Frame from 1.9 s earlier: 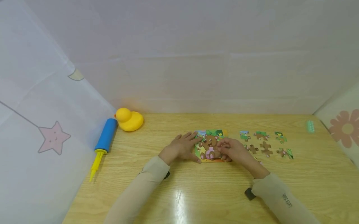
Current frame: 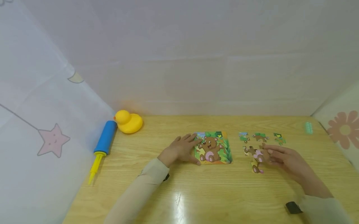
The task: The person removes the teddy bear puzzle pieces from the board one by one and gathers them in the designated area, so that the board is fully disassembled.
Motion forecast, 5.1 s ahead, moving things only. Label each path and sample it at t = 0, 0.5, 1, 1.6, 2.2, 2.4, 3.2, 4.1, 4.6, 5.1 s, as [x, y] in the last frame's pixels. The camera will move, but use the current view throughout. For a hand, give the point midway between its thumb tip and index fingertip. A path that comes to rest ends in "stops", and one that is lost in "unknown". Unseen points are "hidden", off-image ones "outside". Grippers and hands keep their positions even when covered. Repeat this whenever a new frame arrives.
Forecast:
pink and brown puzzle piece: [261, 156] [271, 160] [273, 166] stops
right hand: [260, 149] [271, 154] [270, 158] [274, 158] [276, 157] [277, 157] [273, 152] [233, 147] [222, 147] [220, 150]

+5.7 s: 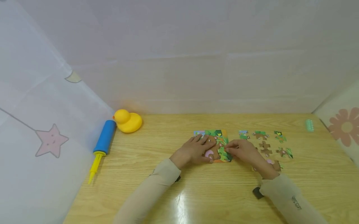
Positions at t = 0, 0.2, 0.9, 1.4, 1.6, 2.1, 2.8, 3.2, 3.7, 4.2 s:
green leafy corner puzzle piece: [224, 154] [224, 153] [226, 151] [249, 149] [261, 150] [280, 156] [297, 165] [296, 167] stops
right hand: [221, 149] [221, 150] [225, 142] [245, 142] [256, 143] [279, 149] [294, 158] [293, 163] [297, 161] [298, 161]

